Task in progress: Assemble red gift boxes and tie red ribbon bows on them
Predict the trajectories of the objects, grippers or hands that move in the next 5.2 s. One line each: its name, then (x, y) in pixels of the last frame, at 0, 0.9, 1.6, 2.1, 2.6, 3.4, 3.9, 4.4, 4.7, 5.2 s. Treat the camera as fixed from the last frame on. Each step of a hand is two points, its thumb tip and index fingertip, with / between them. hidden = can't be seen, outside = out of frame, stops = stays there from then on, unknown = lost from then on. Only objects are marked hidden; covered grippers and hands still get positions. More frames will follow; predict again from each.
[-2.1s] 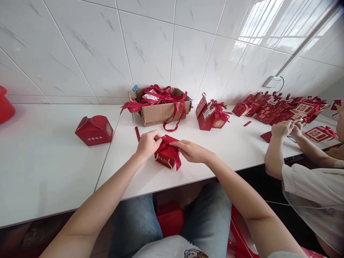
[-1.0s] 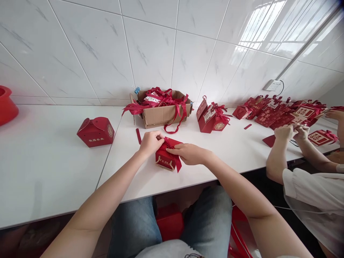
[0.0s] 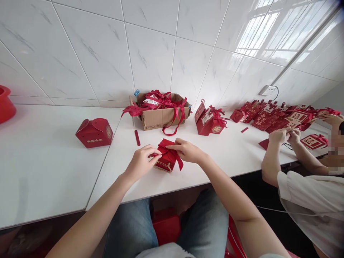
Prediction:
red gift box with ribbon bow and rope handle: (167, 156) (168, 155) (169, 155) (166, 155) (168, 153) (169, 155) (167, 155) (167, 155) (169, 155) (174, 155)
left hand: (160, 155)/(161, 156) (163, 161)/(160, 157) (162, 145)/(161, 142) (160, 151)/(158, 157) (175, 167)/(170, 173) (167, 140)/(169, 138) (164, 139)/(168, 138) (163, 139)/(167, 138) (165, 139)/(166, 137) (156, 138)/(154, 133)
right hand: (177, 150)/(165, 147) (180, 151)/(168, 145) (169, 140)/(170, 139) (171, 141)/(170, 143) (178, 144)/(175, 139) (180, 146)/(172, 142) (177, 148)/(168, 147) (178, 149)/(168, 147) (178, 149)/(175, 142) (175, 166)/(193, 142)

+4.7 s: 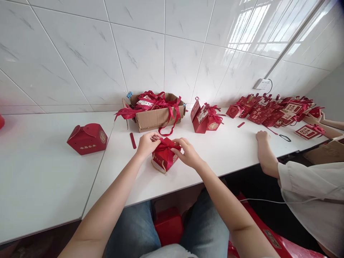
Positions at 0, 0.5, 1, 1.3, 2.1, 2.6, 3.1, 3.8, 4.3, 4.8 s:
red gift box with ribbon bow and rope handle: (165, 156) (171, 156) (195, 131) (204, 126) stops
red gift box with gold lettering: (88, 139) (88, 139) (89, 137) (90, 137) (134, 138) (159, 146) (162, 146) stops
red satin ribbon: hidden hidden hidden hidden hidden hidden hidden (170, 117) (177, 113) (185, 109)
left hand: (160, 140)/(161, 139) (150, 140)/(148, 135) (100, 141)/(76, 131) (107, 141)/(68, 133) (138, 149)/(109, 129) (145, 147)/(138, 132) (136, 136)/(128, 136) (137, 141)/(128, 137) (138, 142)/(128, 136) (143, 139)/(139, 137)
right hand: (174, 149)/(171, 142) (172, 166)/(189, 141) (193, 136)/(210, 124) (199, 130)/(216, 122) (187, 135)/(203, 126) (159, 154)/(168, 132) (179, 127)/(174, 133) (172, 116)/(169, 121) unknown

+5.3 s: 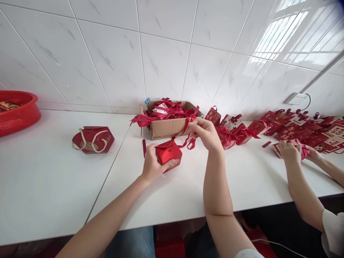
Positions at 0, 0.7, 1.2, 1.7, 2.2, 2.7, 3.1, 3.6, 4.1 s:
red gift box with gold lettering: (169, 155) (164, 156) (166, 157) (166, 157) (166, 157) (167, 160) (169, 163) stops
red satin ribbon: (188, 136) (189, 158) (189, 158) (187, 158) (189, 157) (186, 155) (183, 155) (184, 156) (186, 149)
left hand: (173, 160)/(159, 144) (160, 152)/(154, 145) (160, 153)/(154, 145) (160, 153)/(155, 145) (160, 152)/(155, 145) (159, 152)/(158, 147) (159, 153)/(159, 147) (159, 152)/(160, 147) (159, 153)/(164, 151)
right hand: (190, 125)/(192, 130) (174, 150)/(174, 145) (172, 148)/(173, 148) (174, 148)/(167, 142) (175, 148)/(167, 144) (174, 153)/(172, 154) (174, 158)/(168, 158) (174, 156)/(170, 155) (195, 131)/(197, 126)

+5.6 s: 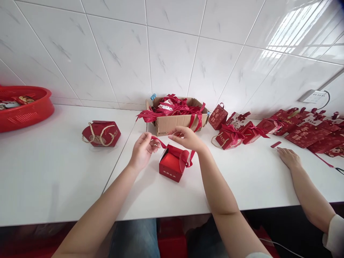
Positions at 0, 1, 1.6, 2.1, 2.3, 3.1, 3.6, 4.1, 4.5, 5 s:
red satin ribbon: (180, 152) (164, 145) (178, 153) (182, 157) (183, 155) (185, 145) (187, 137) stops
left hand: (152, 134)/(152, 138) (124, 87)/(125, 96) (153, 90)/(151, 99) (173, 85)/(170, 96) (181, 82)/(177, 92) (190, 86)/(189, 88) (207, 95)/(207, 98) (211, 97)/(208, 101) (209, 95)/(207, 96) (204, 95)/(200, 96)
right hand: (169, 137)/(169, 137) (190, 155)/(191, 161) (192, 140)/(195, 147) (196, 139)/(196, 138) (201, 130)/(200, 127) (207, 108)/(203, 112) (194, 110)/(191, 112) (197, 111)/(194, 117) (197, 117)/(192, 122) (189, 115)/(196, 126)

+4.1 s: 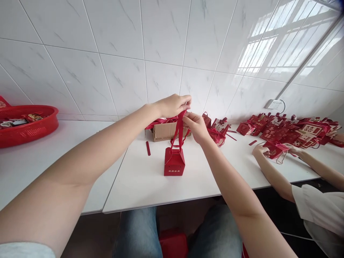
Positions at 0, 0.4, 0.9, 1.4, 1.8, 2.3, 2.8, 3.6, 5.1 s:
red satin ribbon: (178, 133) (179, 133) (177, 133) (178, 132) (183, 131) (181, 134) (182, 135) (178, 155) (178, 157)
left hand: (189, 108)/(188, 110) (188, 107)/(187, 108) (185, 107)/(184, 108) (188, 110)/(188, 104) (183, 138)/(184, 136) (182, 134)/(180, 121) (185, 119)/(183, 123) (140, 145)/(138, 146) (175, 156)/(173, 160)
right hand: (181, 117)/(180, 120) (181, 119)/(180, 123) (176, 119)/(182, 126) (183, 112)/(179, 119) (181, 115)/(181, 119) (186, 126)/(190, 131) (188, 124)/(182, 128) (217, 162)/(217, 166) (184, 156)/(185, 159)

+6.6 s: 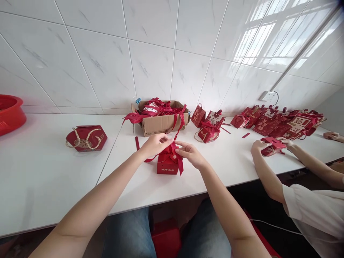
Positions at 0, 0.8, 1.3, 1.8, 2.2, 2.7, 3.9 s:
left hand: (172, 139)/(169, 144) (168, 153)/(165, 153) (167, 152)/(163, 155) (166, 151)/(166, 152) (173, 144)/(178, 141) (171, 151)/(167, 151) (171, 152)/(170, 147)
right hand: (175, 150)/(171, 142) (173, 152)/(171, 155) (173, 154)/(172, 157) (171, 150)/(172, 153) (170, 155)/(171, 159) (170, 152)/(171, 153) (172, 154)/(172, 154)

